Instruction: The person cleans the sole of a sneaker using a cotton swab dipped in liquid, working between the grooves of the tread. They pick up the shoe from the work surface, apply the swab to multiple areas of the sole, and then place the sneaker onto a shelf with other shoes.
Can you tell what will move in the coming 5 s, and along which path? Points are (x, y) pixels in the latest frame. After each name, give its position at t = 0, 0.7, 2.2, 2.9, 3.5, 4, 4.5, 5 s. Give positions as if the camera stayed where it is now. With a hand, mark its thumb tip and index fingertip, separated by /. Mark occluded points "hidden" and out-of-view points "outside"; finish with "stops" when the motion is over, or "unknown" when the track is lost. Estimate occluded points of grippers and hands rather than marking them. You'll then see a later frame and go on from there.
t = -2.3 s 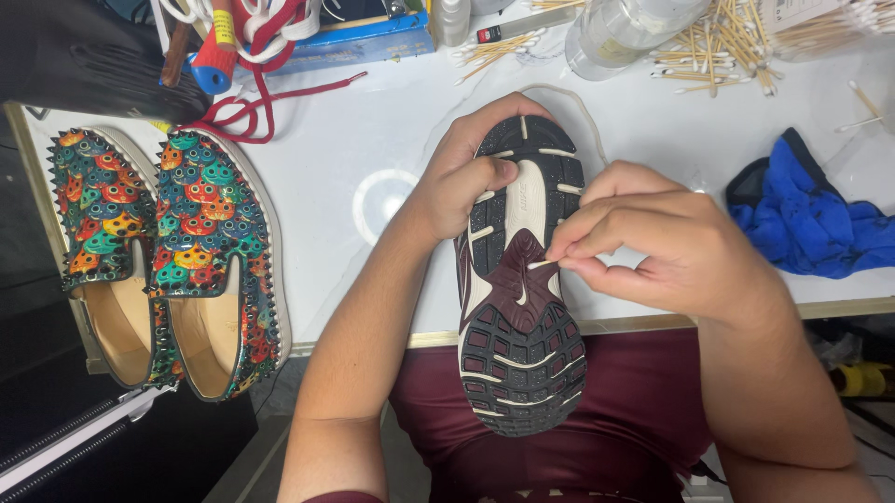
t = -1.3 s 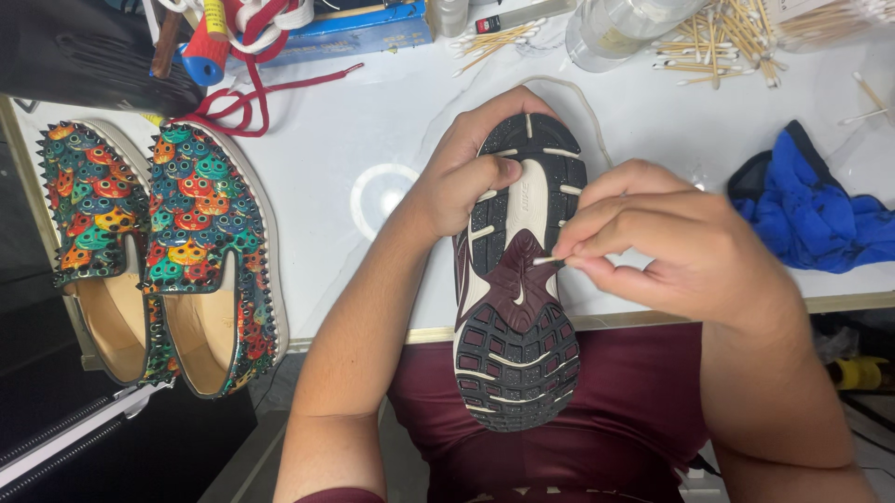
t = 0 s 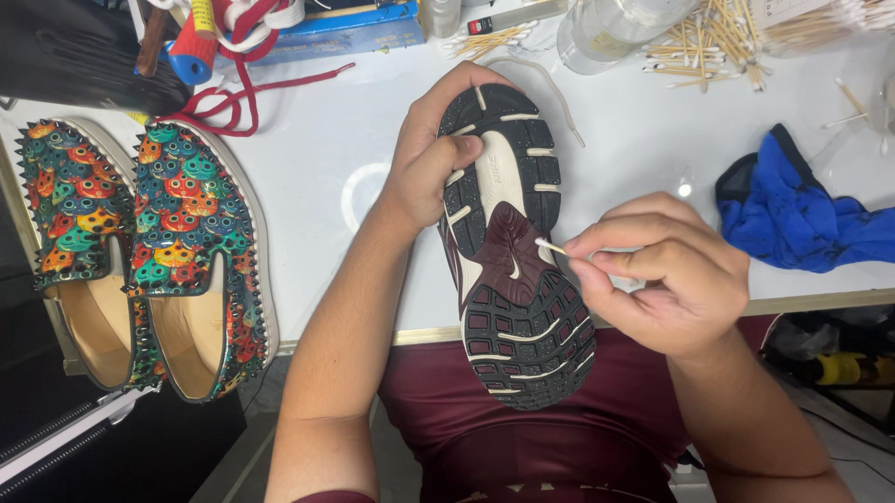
wooden cotton swab: (573, 254) (556, 258) (576, 252) (563, 268) (572, 263) (577, 258) (570, 269) (537, 273)
left hand: (473, 158)/(511, 102) (474, 158)/(510, 107) (480, 171)/(518, 111) (489, 171)/(525, 115) (485, 173)/(528, 116) (480, 170)/(520, 118) (486, 175)/(525, 122) (488, 177)/(525, 123)
right hand: (572, 253)/(611, 263) (554, 252)/(588, 265) (574, 259)/(600, 259) (567, 272)/(598, 271) (574, 267)/(603, 266) (580, 255)/(616, 257) (570, 270)/(608, 270) (533, 274)/(573, 286)

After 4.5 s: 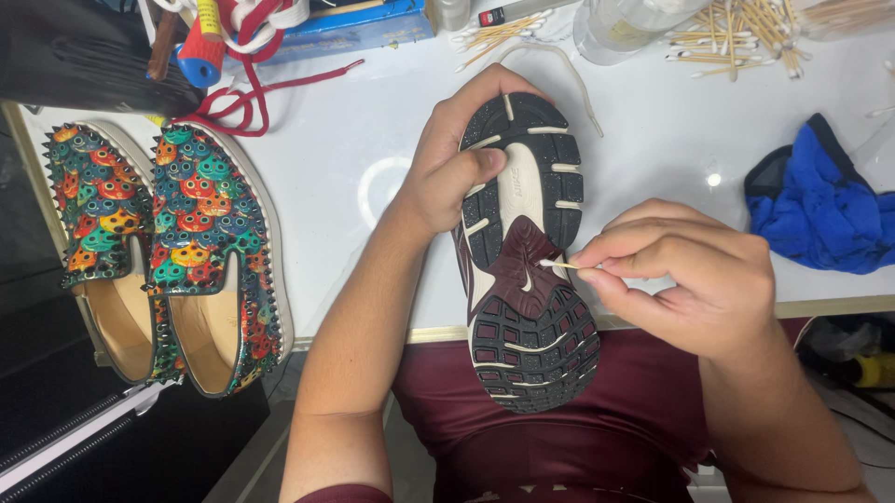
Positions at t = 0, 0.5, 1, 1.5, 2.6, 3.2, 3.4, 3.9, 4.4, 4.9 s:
wooden cotton swab: (580, 267) (546, 271) (542, 268) (530, 273) (539, 266) (540, 265) (540, 265) (533, 281) (540, 280) (544, 277)
right hand: (580, 268)/(621, 269) (542, 271)/(583, 285) (544, 265)/(583, 289) (529, 271)/(564, 288) (543, 265)/(577, 285) (537, 263)/(581, 286) (539, 267)/(577, 289) (538, 281)/(569, 296) (545, 279)/(568, 288) (542, 280)/(570, 283)

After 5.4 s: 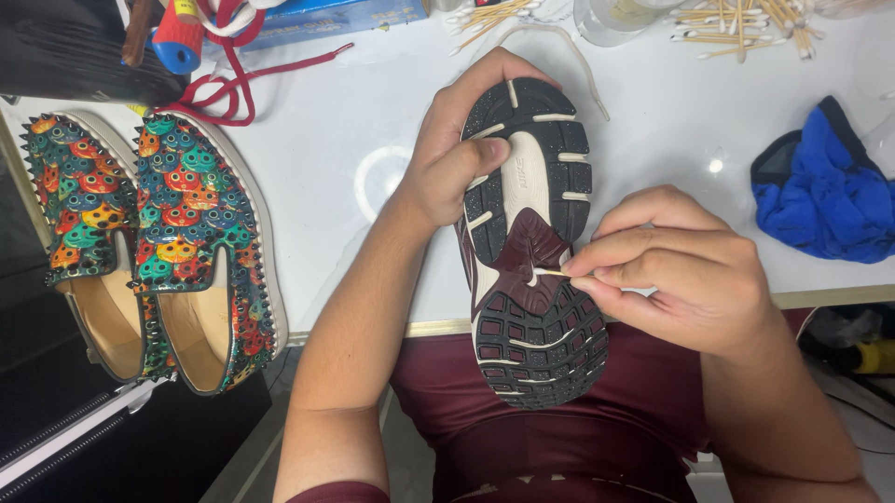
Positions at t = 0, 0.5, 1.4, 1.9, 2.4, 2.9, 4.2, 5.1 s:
maroon sneaker with black tread: (531, 245) (534, 246) (501, 201) (459, 244) (446, 276) (445, 285) (470, 256) (511, 270)
wooden cotton swab: (575, 275) (562, 278) (727, 218) (705, 189) (816, 22) hidden hidden hidden
left hand: (500, 157)/(547, 99) (502, 162)/(545, 104) (445, 136)/(481, 50) (357, 232)/(326, 138) (361, 306)/(286, 266) (462, 341)/(429, 245) (524, 314)/(458, 195) (575, 263)/(545, 110)
right hand: (572, 278)/(605, 280) (556, 275)/(597, 286) (718, 214)/(748, 215) (697, 202)/(732, 194) (794, 39)/(809, 23) (509, 14)/outside outside outside

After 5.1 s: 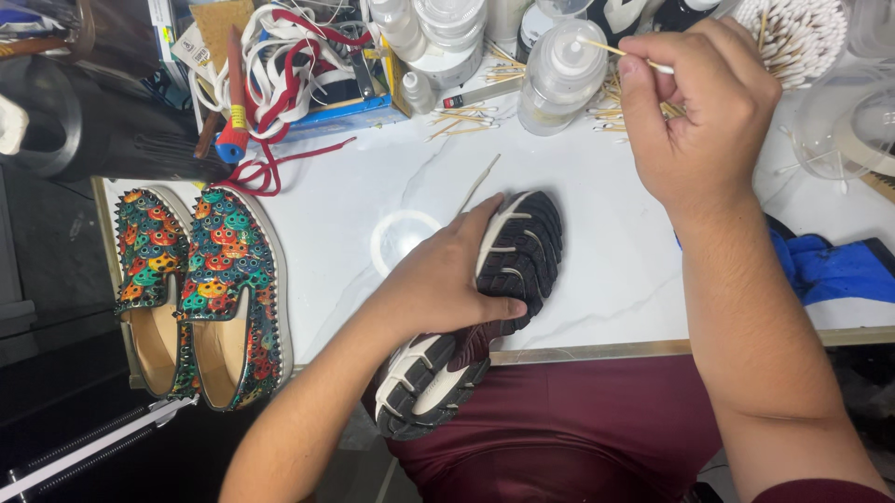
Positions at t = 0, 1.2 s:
maroon sneaker with black tread: (473, 314) (464, 297)
wooden cotton swab: (625, 54) (578, 268)
left hand: (521, 308)/(496, 192) (387, 270)/(477, 162)
right hand: (646, 60)/(636, 58) (584, 266)/(588, 252)

